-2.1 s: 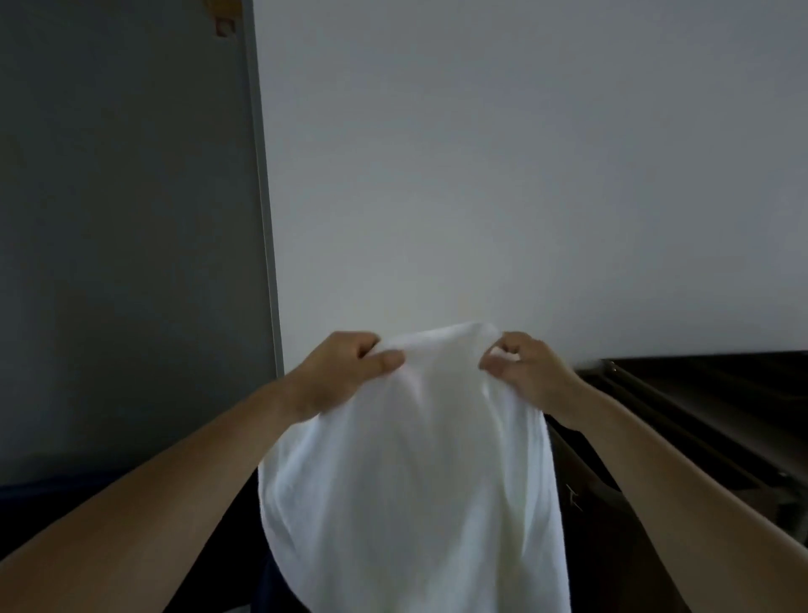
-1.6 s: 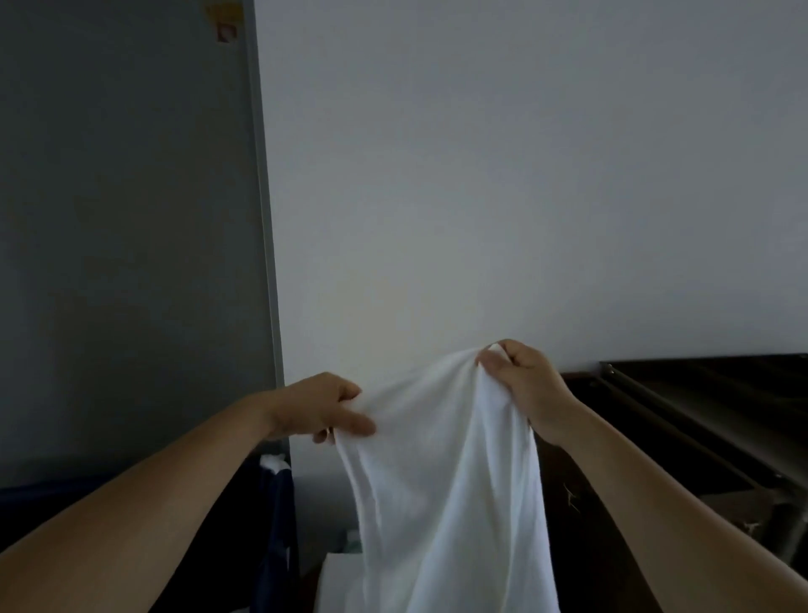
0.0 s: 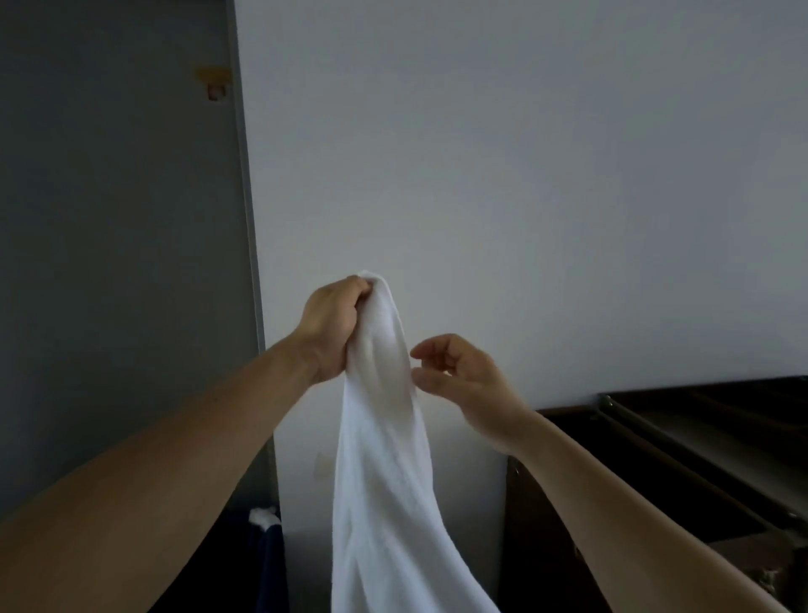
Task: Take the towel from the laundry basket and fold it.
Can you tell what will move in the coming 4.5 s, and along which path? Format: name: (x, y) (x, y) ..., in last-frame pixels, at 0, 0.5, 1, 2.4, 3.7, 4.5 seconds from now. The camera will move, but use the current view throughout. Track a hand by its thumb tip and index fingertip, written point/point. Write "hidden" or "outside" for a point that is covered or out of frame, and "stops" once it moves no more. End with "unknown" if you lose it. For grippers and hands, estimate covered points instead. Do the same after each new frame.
white towel: (389, 468) (429, 375) (447, 424) (422, 479) (422, 516) (419, 554)
left hand: (368, 289)/(378, 302) (384, 171)/(395, 186) (402, 202)/(410, 217) (375, 263)/(370, 285) (318, 283)/(323, 300) (356, 410)/(390, 414)
right hand: (412, 374)/(415, 352) (451, 239)/(473, 218) (435, 338)/(465, 355) (493, 480)/(509, 505) (535, 511)/(533, 533) (412, 435)/(416, 440)

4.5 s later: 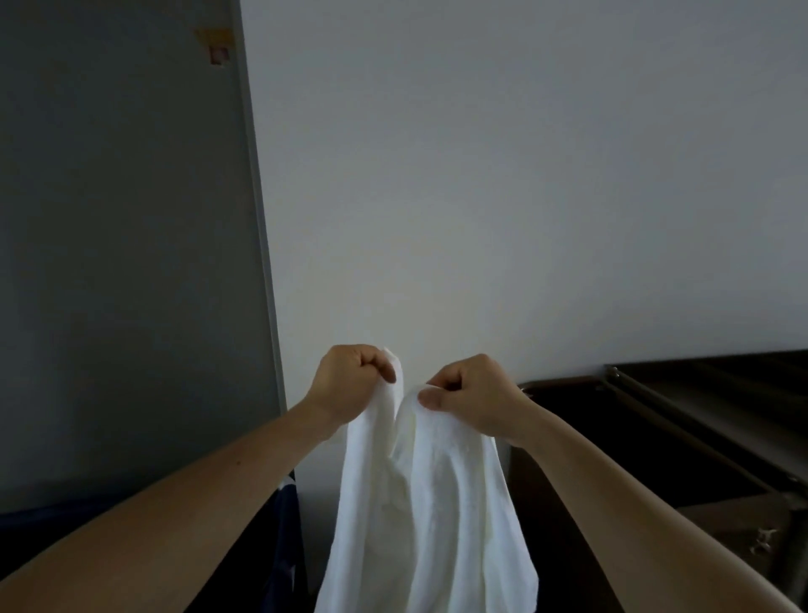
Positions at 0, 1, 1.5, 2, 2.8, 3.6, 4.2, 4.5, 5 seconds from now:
white towel: (427, 506) (415, 483) (416, 490) (421, 485) (433, 482) (418, 561) (419, 571) (417, 552) (387, 411)
left hand: (365, 373)/(398, 376) (373, 341)/(354, 366) (358, 345)/(341, 369) (356, 345)/(340, 370) (351, 351)/(333, 374) (383, 409)/(380, 383) (462, 449)/(443, 434) (422, 418)/(424, 407) (352, 182)/(360, 170)
right hand: (420, 397)/(424, 401) (529, 445)/(543, 452) (553, 449)/(528, 443) (576, 455)/(574, 449) (568, 413)/(591, 432) (496, 441)/(495, 445) (455, 413)/(438, 400) (461, 415)/(434, 389) (420, 401)/(418, 341)

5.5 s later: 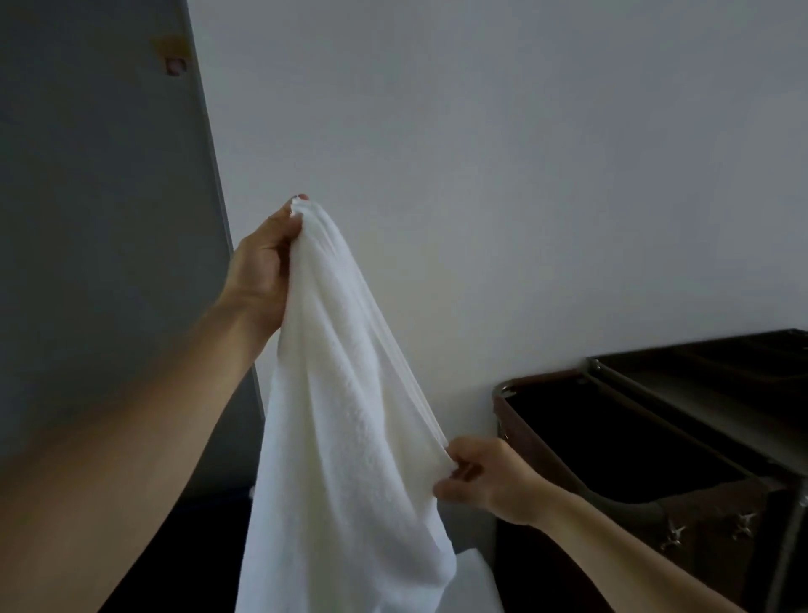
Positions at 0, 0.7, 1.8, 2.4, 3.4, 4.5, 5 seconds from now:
white towel: (347, 436) (348, 349) (355, 366) (364, 365) (379, 329) outside outside
left hand: (308, 214)/(313, 209) (151, 173)/(159, 161) (189, 173)/(195, 199) (184, 198)/(191, 209) (219, 195)/(222, 204) outside outside
right hand: (427, 487)/(425, 471) (451, 201)/(478, 189) (467, 151)/(479, 158) (477, 143)/(493, 153) (479, 180)/(489, 185) outside (490, 593)/(494, 599)

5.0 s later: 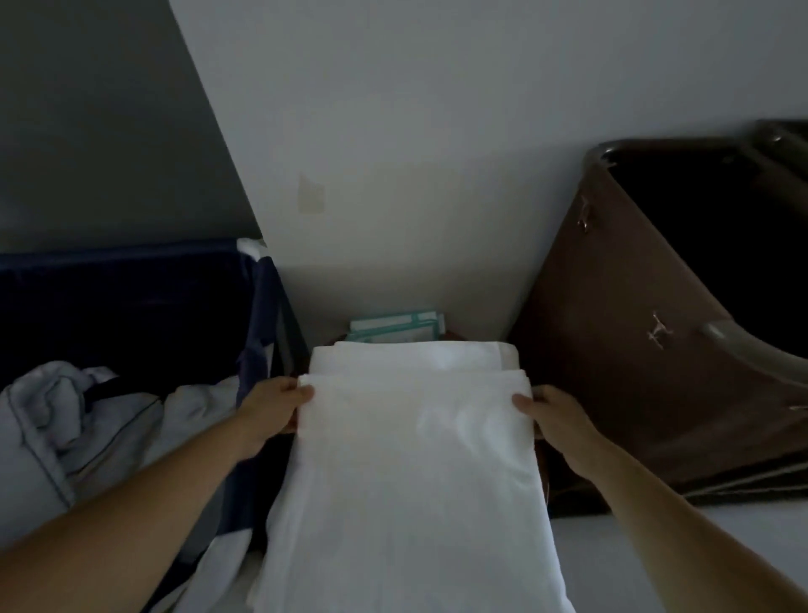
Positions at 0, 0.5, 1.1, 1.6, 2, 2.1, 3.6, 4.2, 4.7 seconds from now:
white towel: (414, 493) (419, 456) (422, 452) (427, 439) (427, 441) (427, 431) (439, 435) stops
left hand: (311, 392)/(314, 396) (320, 336)/(322, 342) (333, 455)/(295, 460) (347, 484)/(290, 465) (329, 470)/(307, 468) (323, 435)/(306, 433) (293, 441)/(280, 394) (72, 430)/(64, 402) (135, 450)/(137, 433)
right hand: (511, 396)/(513, 400) (514, 348)/(516, 361) (503, 453)/(528, 465) (539, 479)/(572, 509) (518, 489)/(544, 505) (519, 462)/(543, 476) (348, 454)/(372, 400) (123, 440)/(158, 392) (170, 464)/(177, 415)

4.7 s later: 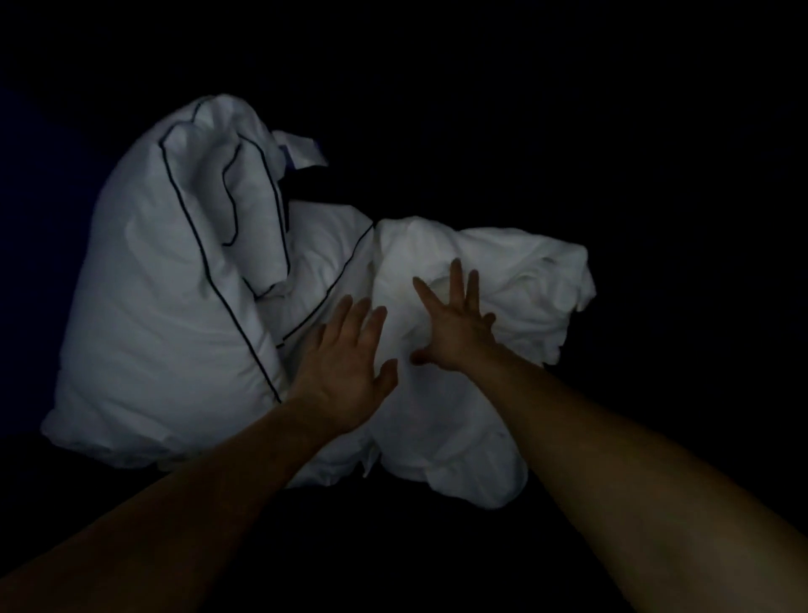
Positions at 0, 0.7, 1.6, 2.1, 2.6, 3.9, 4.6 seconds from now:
left hand: (397, 358)/(377, 305) (480, 418)/(413, 260) unknown
right hand: (406, 360)/(418, 276) (476, 320)/(511, 320) unknown

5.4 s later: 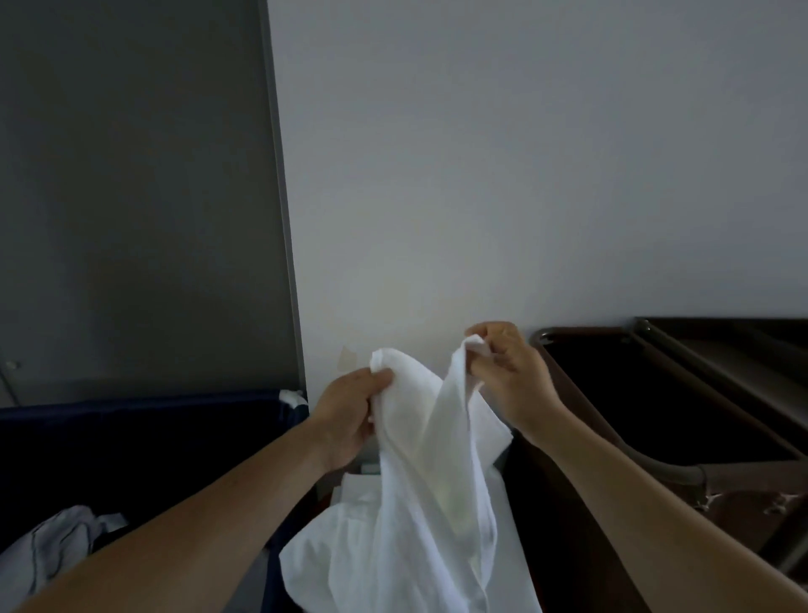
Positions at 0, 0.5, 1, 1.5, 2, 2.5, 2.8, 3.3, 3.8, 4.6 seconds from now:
white towel: (417, 493) (426, 456) (427, 452) (431, 355) (464, 385) (437, 359) (434, 306) (417, 319) (402, 316) (467, 446)
left hand: (390, 378)/(398, 378) (424, 314)/(448, 317) (403, 313)/(431, 320) (371, 161)/(376, 188) (459, 244)/(464, 239) (437, 171)/(440, 169) (422, 76)/(425, 76) (350, 130)/(353, 129) (357, 134)/(360, 149) (442, 313)/(459, 310)
right hand: (462, 353)/(469, 358) (432, 304)/(445, 303) (425, 309)/(437, 299) (478, 157)/(490, 140) (442, 231)/(462, 214) (483, 284)/(493, 268) (542, 336)/(550, 299) (578, 322)/(587, 321) (553, 298)/(575, 312) (455, 315)/(474, 307)

